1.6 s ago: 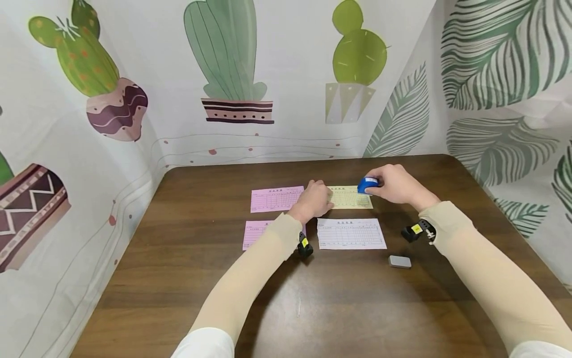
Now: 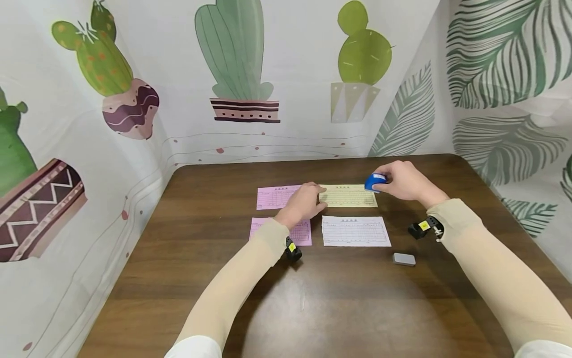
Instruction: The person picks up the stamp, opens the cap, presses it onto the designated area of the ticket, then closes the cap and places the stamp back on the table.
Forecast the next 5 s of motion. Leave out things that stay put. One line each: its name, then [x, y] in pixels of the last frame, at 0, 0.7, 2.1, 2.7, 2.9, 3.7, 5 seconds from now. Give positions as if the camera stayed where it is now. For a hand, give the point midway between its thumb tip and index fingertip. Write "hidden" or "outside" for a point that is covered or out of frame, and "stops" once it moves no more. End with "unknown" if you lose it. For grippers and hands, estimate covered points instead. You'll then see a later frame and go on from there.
blue stamp: [374, 182] [367, 181] [352, 183] [328, 202] [315, 211] [299, 232] [299, 236]
left hand: [327, 197] [304, 201] [275, 226] stops
right hand: [376, 184] [368, 183] [353, 185] [328, 204] [314, 215] [296, 236] [296, 238]

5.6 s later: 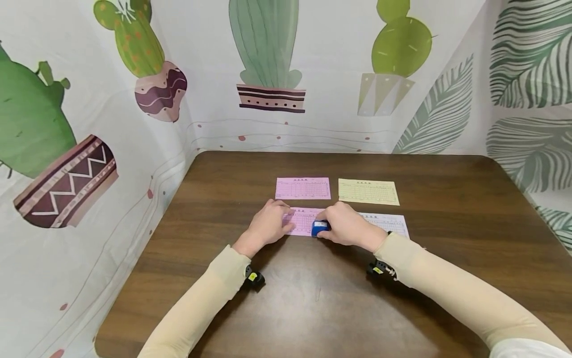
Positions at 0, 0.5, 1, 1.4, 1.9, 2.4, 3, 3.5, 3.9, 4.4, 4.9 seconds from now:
blue stamp: [320, 229] [320, 229] [322, 229] [326, 212] [339, 206] [373, 190] [392, 189] [406, 190] [419, 194] [429, 198] [419, 214]
left hand: [295, 219] [295, 219] [296, 219] [296, 219] [298, 216] [330, 216] [360, 222] [367, 227] stops
right hand: [317, 232] [317, 232] [320, 233] [325, 217] [338, 211] [373, 193] [392, 192] [405, 194] [420, 196] [428, 202] [416, 218]

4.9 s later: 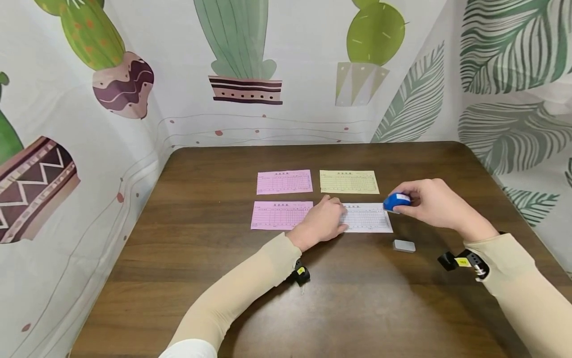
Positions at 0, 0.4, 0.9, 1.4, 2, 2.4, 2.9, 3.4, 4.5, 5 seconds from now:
blue stamp: [397, 203] [388, 217] [384, 221] [384, 223] [383, 223] [384, 224] [384, 225] [384, 225] [384, 223] [387, 215]
right hand: [394, 207] [386, 220] [382, 226] [382, 227] [382, 227] [381, 228] [381, 229] [381, 230] [382, 229] [384, 221]

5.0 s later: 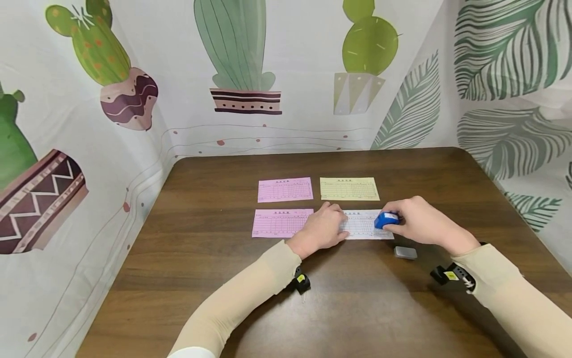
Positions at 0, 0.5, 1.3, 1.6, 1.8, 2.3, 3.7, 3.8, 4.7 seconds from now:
blue stamp: [386, 221] [405, 207] [430, 202] [431, 202] [432, 203] [434, 202] [427, 204] [427, 204] [433, 193]
grey stamp cap: [405, 253] [405, 253] [405, 253] [406, 253] [406, 253] [402, 238] [381, 206] [379, 206] [371, 203]
left hand: [349, 228] [350, 228] [398, 246] [407, 253] [407, 254] [402, 239] [383, 210] [381, 209] [374, 205]
right hand: [384, 226] [404, 212] [431, 205] [432, 206] [432, 207] [433, 206] [428, 207] [427, 206] [432, 195]

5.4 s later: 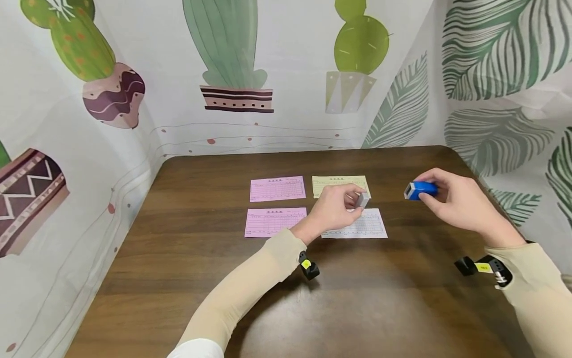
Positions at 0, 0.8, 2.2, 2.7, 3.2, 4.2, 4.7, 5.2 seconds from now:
blue stamp: [421, 190] [397, 201] [384, 203] [382, 204] [383, 201] [398, 198] [404, 200] [411, 208]
grey stamp cap: [363, 200] [372, 202] [371, 203] [370, 204] [369, 202] [388, 204] [395, 208] [404, 216]
left hand: [366, 202] [375, 205] [374, 204] [374, 206] [373, 204] [335, 199] [325, 198] [324, 198]
right hand: [420, 191] [395, 204] [380, 204] [379, 206] [378, 204] [393, 201] [401, 204] [408, 212]

